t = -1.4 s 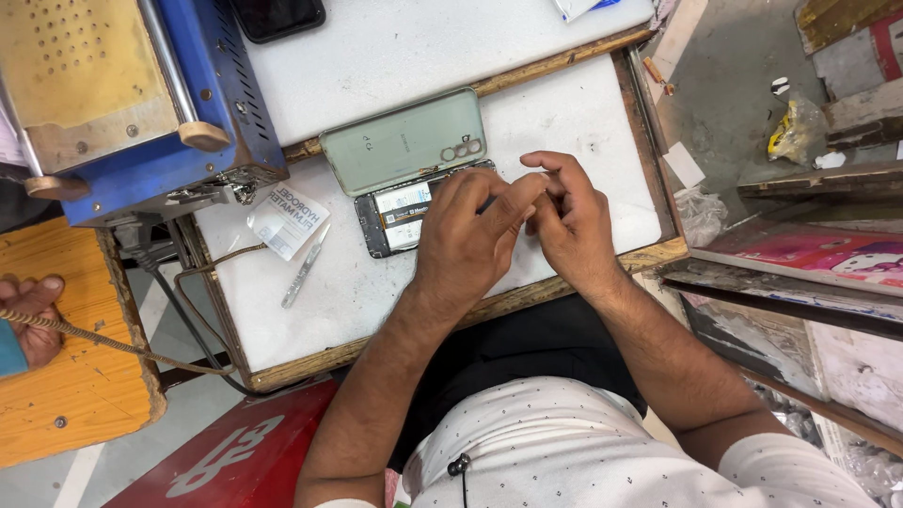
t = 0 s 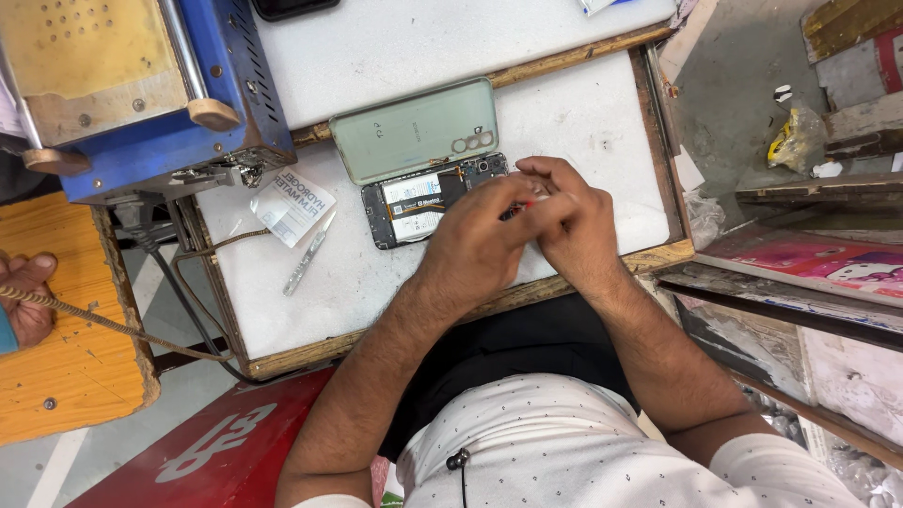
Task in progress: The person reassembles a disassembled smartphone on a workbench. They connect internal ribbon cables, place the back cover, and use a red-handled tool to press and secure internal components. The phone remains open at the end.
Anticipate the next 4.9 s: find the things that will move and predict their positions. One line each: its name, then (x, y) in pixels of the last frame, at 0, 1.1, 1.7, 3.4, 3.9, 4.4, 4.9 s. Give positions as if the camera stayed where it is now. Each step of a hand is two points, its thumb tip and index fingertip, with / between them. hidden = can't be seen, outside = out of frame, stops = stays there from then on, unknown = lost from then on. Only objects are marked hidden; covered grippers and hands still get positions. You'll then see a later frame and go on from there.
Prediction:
red-handled screwdriver: (519, 207) (530, 200) (365, 173) (360, 169) (384, 187) (443, 200) (456, 198)
left hand: (532, 215)/(572, 194) (538, 212)/(582, 190) (381, 174)/(334, 135) (373, 164)/(321, 125) (403, 190)/(349, 155) (466, 205)/(419, 173) (489, 207)/(439, 183)
right hand: (528, 190)/(527, 162) (527, 189)/(527, 155) (476, 30)/outside unknown

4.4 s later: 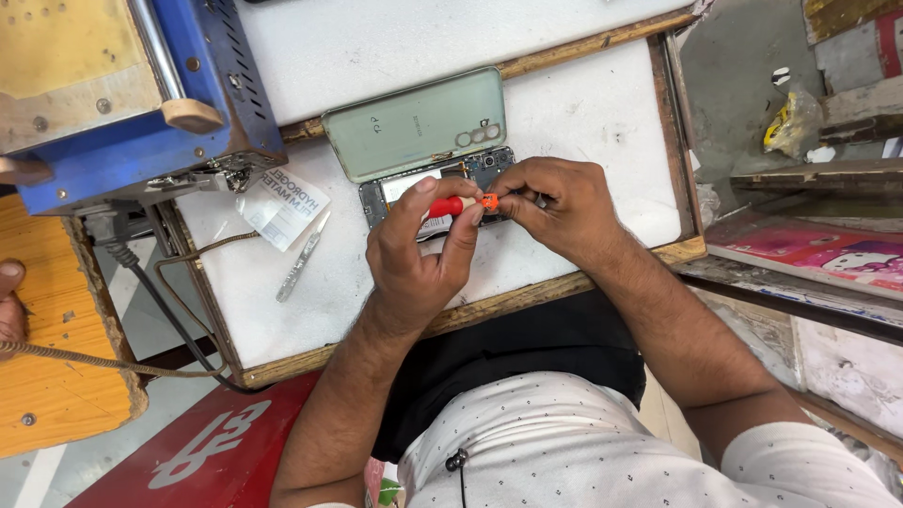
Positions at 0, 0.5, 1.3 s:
red-handled screwdriver: (457, 206) (472, 204) (503, 154)
left hand: (480, 208)/(435, 180) (504, 210)/(456, 190) (531, 168)/(506, 114)
right hand: (492, 202)/(497, 188) (492, 199)/(500, 188) (632, 127)/(576, 112)

